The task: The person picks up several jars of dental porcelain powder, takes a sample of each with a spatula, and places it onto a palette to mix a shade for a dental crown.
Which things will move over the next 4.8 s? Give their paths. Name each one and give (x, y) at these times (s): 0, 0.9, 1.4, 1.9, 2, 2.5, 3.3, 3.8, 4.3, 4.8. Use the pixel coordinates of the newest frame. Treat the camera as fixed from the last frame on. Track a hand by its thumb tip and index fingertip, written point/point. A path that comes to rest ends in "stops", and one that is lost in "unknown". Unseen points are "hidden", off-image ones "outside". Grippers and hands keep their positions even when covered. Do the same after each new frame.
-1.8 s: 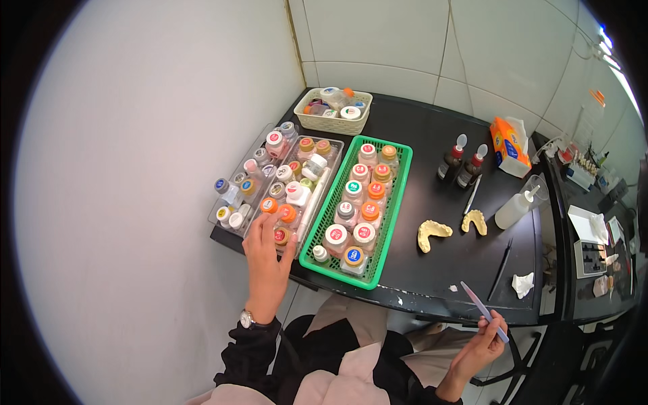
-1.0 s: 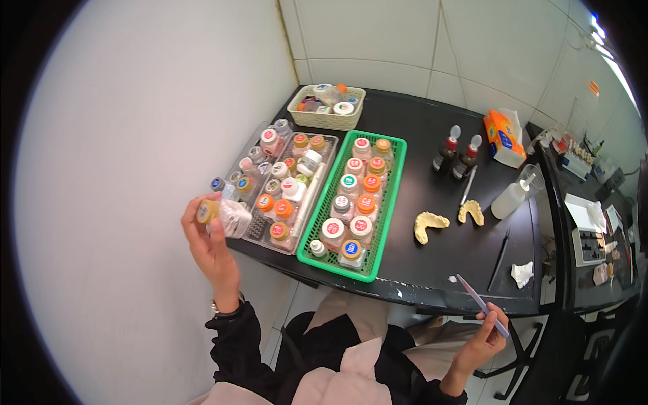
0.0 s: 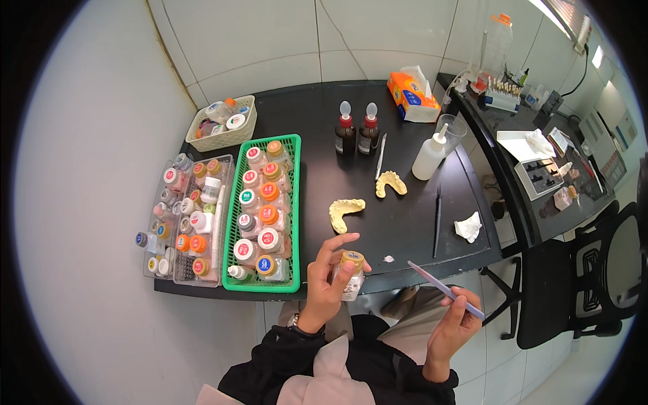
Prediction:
lavender plastic spatula: (447, 291) (398, 244) (478, 255) (493, 253) (496, 249) (433, 308) (410, 297) (408, 295) (417, 295) (418, 295)
powder jar with gold flip cap: (349, 275) (361, 292) (356, 286) (359, 284) (359, 282) (362, 288) (367, 297) stops
left hand: (353, 263)/(350, 234) (385, 307)/(361, 262) (384, 301)/(357, 253) (387, 298)/(370, 268) (386, 295)/(369, 268) (384, 291)/(371, 268) (385, 310)/(378, 282) stops
right hand: (463, 296)/(453, 291) (381, 271)/(392, 258) (482, 273)/(483, 251) (498, 271)/(497, 264) (501, 273)/(501, 267) (460, 319)/(455, 311) (418, 288)/(407, 294) (416, 285)/(404, 292) (435, 286)/(422, 293) (440, 285)/(427, 292)

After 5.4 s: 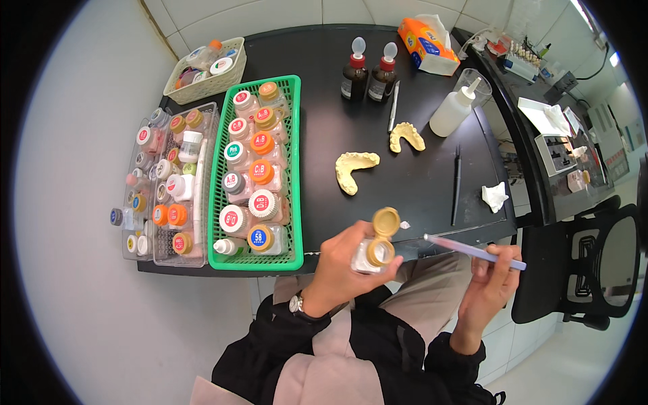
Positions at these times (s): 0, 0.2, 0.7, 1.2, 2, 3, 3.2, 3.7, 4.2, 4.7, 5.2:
lavender plastic spatula: (475, 252) (450, 247) (424, 266) (440, 255) (455, 250) (454, 240) (455, 243) (502, 241) (502, 232) (462, 296) (445, 270)
powder jar with gold flip cap: (373, 255) (363, 249) (362, 249) (361, 249) (361, 266) (153, 242) (165, 243) stops
orange-capped jar of white powder: (162, 216) (162, 216) (162, 216) (162, 216) (162, 216) (162, 216) (162, 216) (163, 212) (114, 223) (381, 289) (396, 286)
left hand: (396, 259)/(380, 237) (392, 249)/(371, 231) (391, 248)/(372, 232) (390, 248)/(370, 232) (382, 283)/(368, 239) (162, 231)/(147, 226) (174, 238)/(155, 231) (169, 222)/(153, 207) (105, 231)/(96, 211) (405, 309)/(389, 262) (410, 291)/(401, 259)
right hand: (507, 249)/(489, 254) (462, 252)/(456, 249) (419, 285)/(426, 271) (452, 262)/(446, 253) (471, 258)/(462, 249) (476, 252)/(464, 241) (479, 254)/(465, 243) (500, 256)/(503, 244) (514, 244)/(507, 231) (433, 306)/(438, 279) (421, 273)/(417, 253)

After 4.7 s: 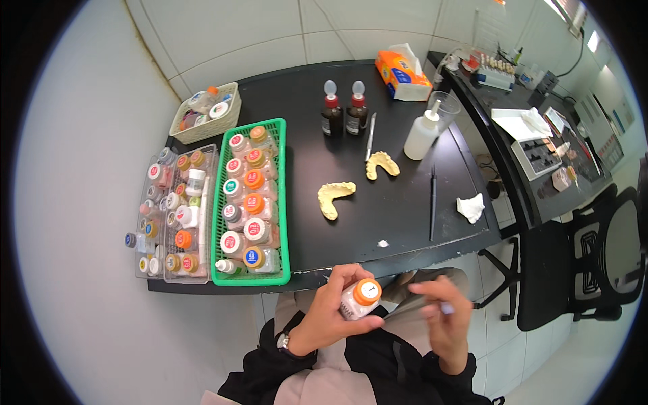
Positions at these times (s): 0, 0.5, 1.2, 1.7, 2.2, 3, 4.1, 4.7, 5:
lavender plastic spatula: (437, 302) (420, 279) (416, 290) (400, 294) (401, 296) (416, 295) (414, 276) (404, 283) (422, 271)
orange-capped jar of white powder: (359, 299) (375, 297) (362, 277) (358, 280) (357, 281) (360, 275) (336, 261) stops
left hand: (384, 318)/(368, 275) (392, 302)/(379, 273) (374, 286)/(374, 260) (378, 287)/(374, 260) (377, 288)/(374, 260) (376, 283)/(374, 255) (359, 259)/(341, 237) stops
right hand: (409, 312)/(414, 288) (396, 283)/(392, 266) (433, 287)/(417, 285) (397, 286)/(389, 284) (396, 289)/(389, 286) (442, 293)/(418, 293) (411, 287)/(416, 275) (400, 297)/(403, 281) (425, 278)/(425, 268)

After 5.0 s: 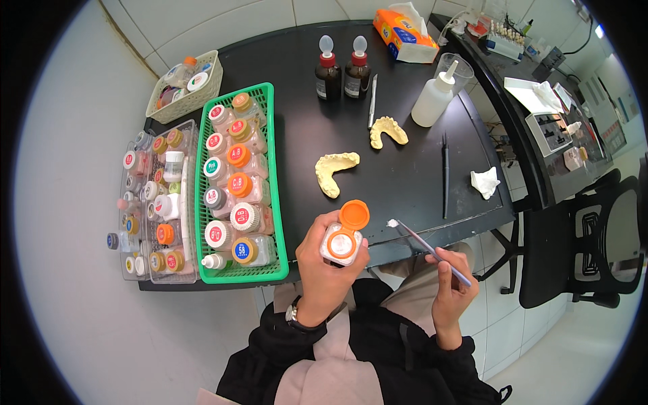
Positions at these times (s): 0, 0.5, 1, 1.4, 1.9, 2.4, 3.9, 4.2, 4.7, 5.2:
lavender plastic spatula: (434, 253) (433, 249) (437, 248) (437, 247) (433, 246) (440, 242) (429, 258) (435, 246) (459, 250) (514, 217)
orange-capped jar of white powder: (341, 244) (345, 243) (343, 240) (346, 257) (353, 274) (192, 323) (138, 236) (137, 240) (143, 244) (154, 242)
left hand: (364, 241)/(346, 216) (372, 246)/(343, 213) (363, 244)/(346, 215) (369, 265)/(343, 226) (363, 290)/(347, 248) (231, 341)/(203, 285) (145, 229)/(130, 224) (145, 232)/(129, 227) (161, 235)/(148, 228) (168, 237)/(154, 224)
right hand: (439, 262)/(437, 250) (442, 254)/(437, 243) (449, 252)/(441, 242) (449, 250)/(441, 241) (447, 249)/(438, 240) (456, 246)/(446, 239) (434, 266)/(432, 256) (448, 249)/(442, 243) (475, 257)/(466, 248) (525, 220)/(518, 213)

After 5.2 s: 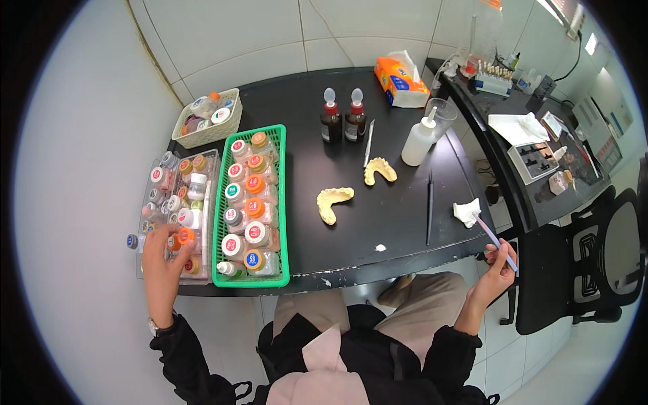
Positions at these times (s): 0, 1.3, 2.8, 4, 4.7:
lavender plastic spatula: (497, 244) (387, 250) (406, 280) (423, 273) (423, 271)
orange-capped jar of pink powder: (187, 240) (362, 289) (367, 277) (367, 274) (329, 243)
left hand: (187, 244)/(175, 231) (376, 298)/(352, 269) (371, 292)/(373, 254) (369, 287)/(371, 252) (345, 257)/(329, 227)
right hand: (508, 246)/(501, 240) (372, 292)/(380, 273) (414, 276)/(409, 275) (449, 262)/(436, 267) (430, 279)/(428, 272)

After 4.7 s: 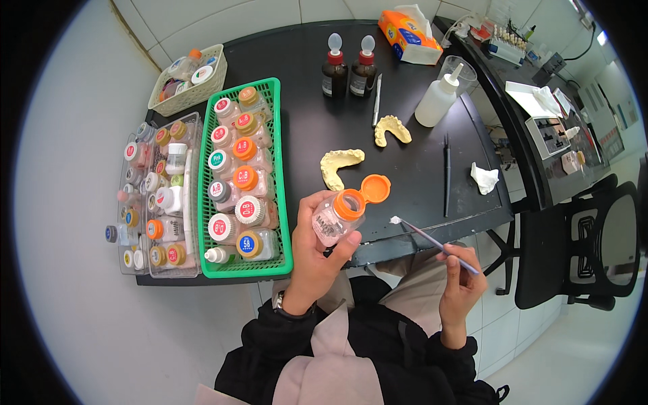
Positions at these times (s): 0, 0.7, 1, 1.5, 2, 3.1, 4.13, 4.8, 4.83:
lavender plastic spatula: (440, 246) (421, 260) (433, 242) (436, 243) (427, 244) (439, 254) (510, 215) (499, 208) (499, 208)
orange-capped jar of pink powder: (337, 217) (360, 230) (363, 261) (356, 274) (328, 281) (127, 245) (175, 228) stops
left hand: (357, 234)/(335, 197) (378, 257)/(345, 209) (383, 288)/(352, 233) (374, 301)/(349, 232) (353, 303)/(317, 254) (135, 238)/(108, 231) (172, 221)/(160, 220) (154, 230)/(144, 224) (150, 231)/(140, 224)
right hand: (448, 255)/(446, 247) (420, 276)/(423, 264) (446, 246)/(442, 239) (444, 253)/(444, 244) (430, 258)/(433, 248) (441, 267)/(444, 261) (511, 226)/(513, 214) (512, 217)/(505, 209) (513, 219)/(506, 211)

